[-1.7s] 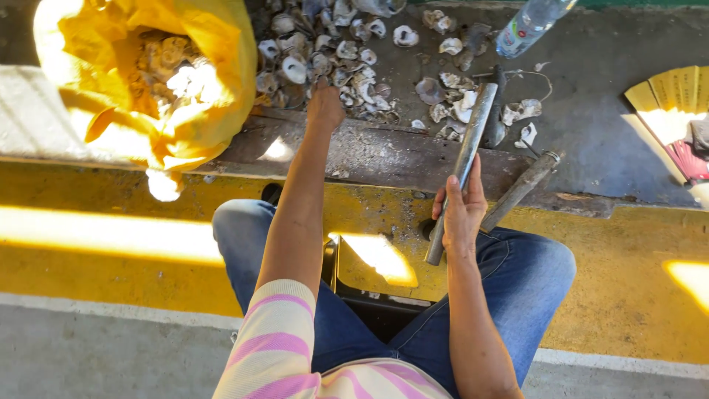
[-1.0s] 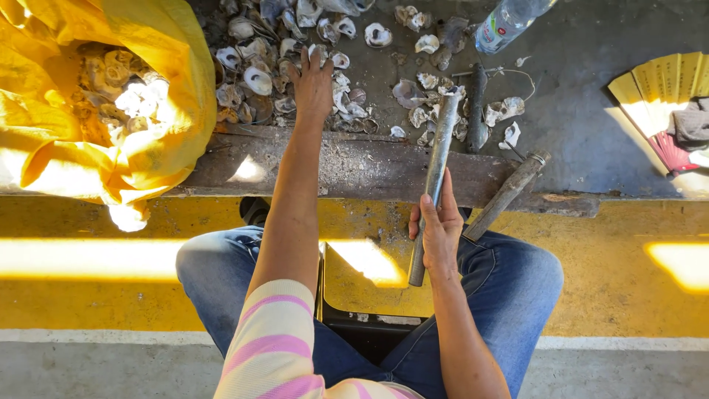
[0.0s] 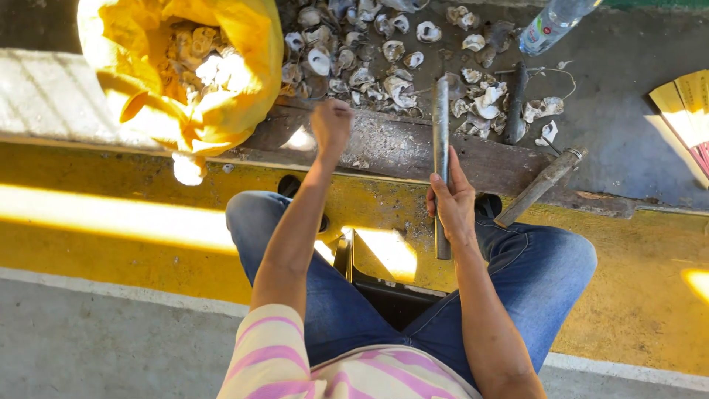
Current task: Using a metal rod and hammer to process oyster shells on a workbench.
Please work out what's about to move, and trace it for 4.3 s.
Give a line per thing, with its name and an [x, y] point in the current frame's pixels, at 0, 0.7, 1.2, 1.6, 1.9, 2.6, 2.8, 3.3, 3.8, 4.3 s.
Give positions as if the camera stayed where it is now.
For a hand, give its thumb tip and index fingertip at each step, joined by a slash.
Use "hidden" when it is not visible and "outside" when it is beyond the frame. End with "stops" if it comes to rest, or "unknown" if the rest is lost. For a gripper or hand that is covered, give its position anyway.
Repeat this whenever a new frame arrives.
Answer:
metal rod with spike: [442, 166] [393, 198] [391, 187] [395, 168] [383, 187] [379, 188] [381, 190] [383, 176] [377, 191] [363, 175]
large white oyster shell: [341, 109] [354, 138] [349, 136] [350, 138] [353, 144] [348, 126] [348, 126] [349, 122] [346, 131] [346, 125]
left hand: [342, 109]/[348, 107] [341, 141]/[336, 133] [342, 140]/[339, 140] [340, 141]/[337, 142] [342, 140]/[339, 133] [337, 137]/[335, 124] [339, 140]/[331, 128] [338, 137]/[338, 140] stops
right hand: [434, 176]/[453, 147] [388, 208]/[396, 180] [387, 200]/[395, 173] [387, 195]/[398, 168] [384, 202]/[395, 174] [380, 197]/[390, 171] [378, 199]/[388, 173] [382, 198]/[390, 171] [376, 194]/[384, 168] [372, 197]/[378, 173]

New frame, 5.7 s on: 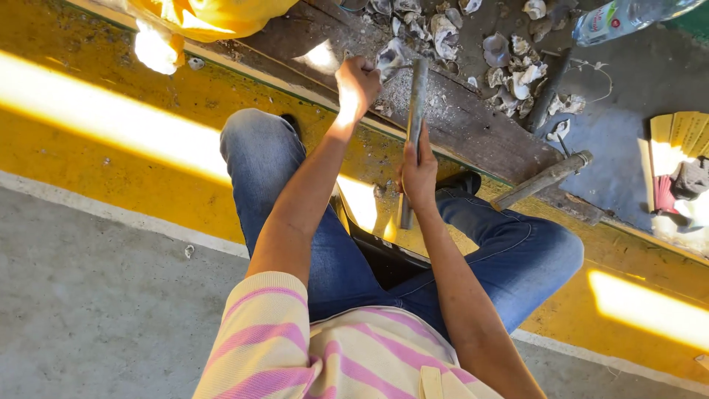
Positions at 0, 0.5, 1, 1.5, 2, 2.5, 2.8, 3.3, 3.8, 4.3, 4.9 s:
metal rod with spike: [412, 144] [425, 133] [419, 141] [413, 143] [405, 148] [422, 126] [429, 159] [445, 155] [448, 167] [461, 156] [522, 165]
large white oyster shell: [391, 58] [391, 58] [391, 60] [402, 52] [402, 58] [399, 52] [417, 47] [410, 44] [416, 46] [407, 51] outside
left hand: [376, 70]/[376, 75] [374, 73]/[375, 76] [376, 72]/[376, 75] [387, 71]/[384, 72] [385, 76]/[384, 73] [397, 59]/[390, 56] [405, 66]/[404, 60] [398, 47]/[397, 44] [408, 51]/[404, 50] [403, 45]/[395, 50] outside
right hand: [410, 145]/[424, 122] [419, 145]/[442, 117] [426, 151]/[452, 126] [413, 139]/[427, 121] [403, 140]/[421, 120] [419, 158]/[438, 127] [429, 155]/[440, 130] [430, 170]/[449, 137] [434, 177]/[459, 141] [451, 178]/[476, 148] [502, 172]/[543, 147]

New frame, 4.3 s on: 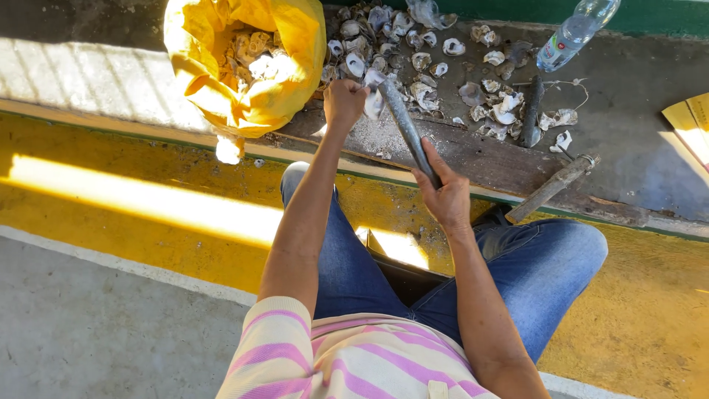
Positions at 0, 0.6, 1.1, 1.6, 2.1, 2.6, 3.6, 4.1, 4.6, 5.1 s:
metal rod with spike: [419, 153] [481, 154] [435, 140] [393, 17] [390, 19] [426, 28] [458, 69] [451, 42] [437, 57] [480, 137]
large white oyster shell: [374, 94] [258, 51] [235, 46] stops
crumpled clear plastic bag: [429, 13] [429, 13] [429, 13] [429, 13] [429, 13] [429, 13] [422, 47] [408, 83] stops
left hand: [367, 89]/[363, 94] [257, 67]/[251, 63] [349, 102]/[345, 92] [363, 112]/[362, 105] [360, 106]/[358, 101] [367, 114]/[364, 109] [365, 125]/[366, 120] [365, 121]/[362, 112] [367, 120]/[364, 112] [373, 77]/[381, 74]
right hand: [416, 173]/[429, 144] [463, 162]/[496, 136] [433, 141]/[443, 123] [388, 28]/[396, 5] [386, 25]/[394, 5] [421, 35]/[429, 20] [453, 76]/[463, 65] [444, 49]/[458, 29] [438, 85]/[449, 59] [477, 142]/[482, 132]

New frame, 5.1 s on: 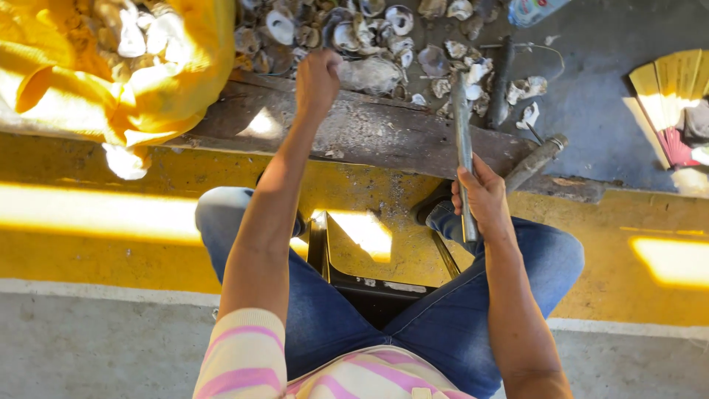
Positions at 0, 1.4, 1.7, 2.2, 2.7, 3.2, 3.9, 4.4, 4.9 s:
metal rod with spike: [464, 157] [412, 174] [381, 190] [358, 180] [365, 167] [361, 183] [362, 180] [356, 165] [358, 179]
small round oyster shell: [336, 67] [313, 112] [318, 118] [322, 121] [323, 116] [324, 125] [323, 119] [314, 112] [319, 119]
left hand: [329, 70]/[338, 65] [309, 119]/[307, 116] [308, 116]/[305, 120] [319, 123]/[311, 113] [319, 119]/[309, 110] [319, 122]/[309, 116] [322, 127]/[312, 119] [319, 129]/[306, 117] [316, 127]/[309, 125]
right hand: [462, 167]/[464, 148] [407, 200]/[417, 179] [376, 208]/[385, 179] [359, 198]/[369, 166] [367, 195]/[377, 165] [362, 198]/[371, 168] [363, 197]/[372, 166] [361, 194]/[370, 164] [358, 198]/[366, 166]

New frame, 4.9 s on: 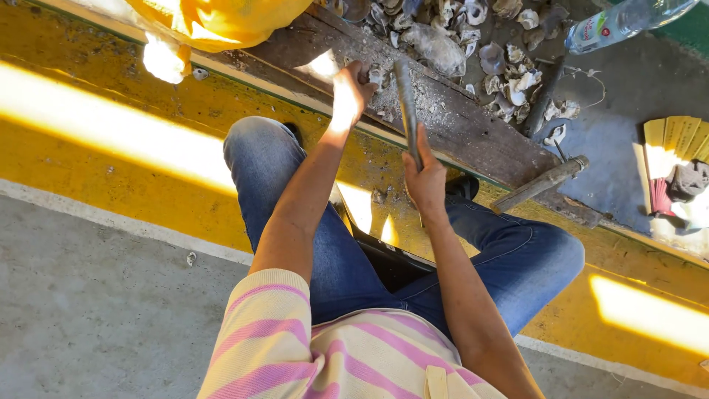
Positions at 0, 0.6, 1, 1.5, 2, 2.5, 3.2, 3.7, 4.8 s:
metal rod with spike: [411, 133] [444, 117] [411, 154] [412, 128] [423, 132] [449, 150] [463, 158] [474, 160] [509, 154]
small round oyster shell: [376, 75] [379, 76] [388, 74] [386, 72] [389, 75] [410, 66] [420, 54] [444, 59] hidden
left hand: [370, 83]/[366, 78] [377, 83]/[369, 77] [385, 88]/[381, 80] [379, 77]/[379, 70] [387, 75]/[388, 63] [402, 64]/[405, 46] [411, 55]/[416, 35] [439, 53]/[447, 45] outside
right hand: [405, 153]/[423, 122] [418, 150]/[444, 124] [406, 150]/[424, 126] [404, 154]/[425, 124] [418, 162]/[436, 130] [439, 168]/[462, 136] [454, 171]/[473, 138] [465, 176]/[482, 144] [502, 157]/[516, 137]

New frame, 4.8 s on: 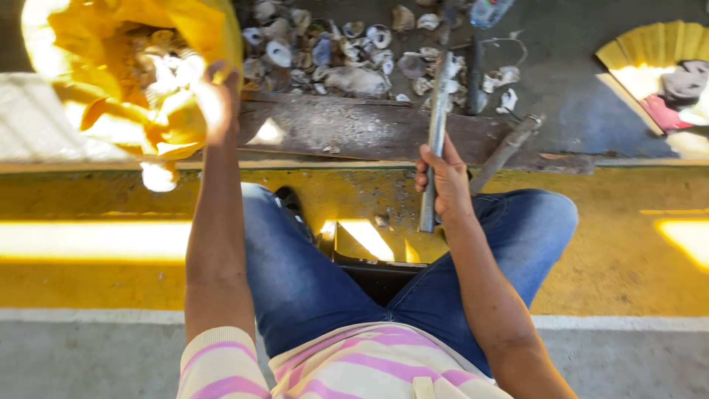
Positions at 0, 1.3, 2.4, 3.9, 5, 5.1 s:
metal rod with spike: [436, 142] [589, 41] [662, 173] [351, 158] [360, 119] [357, 138]
brownish rough oyster shell: [403, 18] [403, 18] [351, 112] [323, 123] [325, 116] [324, 117]
left hand: [233, 68]/[232, 66] [395, 13]/outside [345, 108]/[346, 102] [320, 132]/[323, 129] [318, 127]/[322, 128] [316, 126]/[320, 127]
right hand: [426, 148]/[441, 124] [519, 74]/[565, 63] outside/[686, 162] [357, 178]/[362, 149] [362, 169]/[369, 138] [356, 170]/[359, 141]

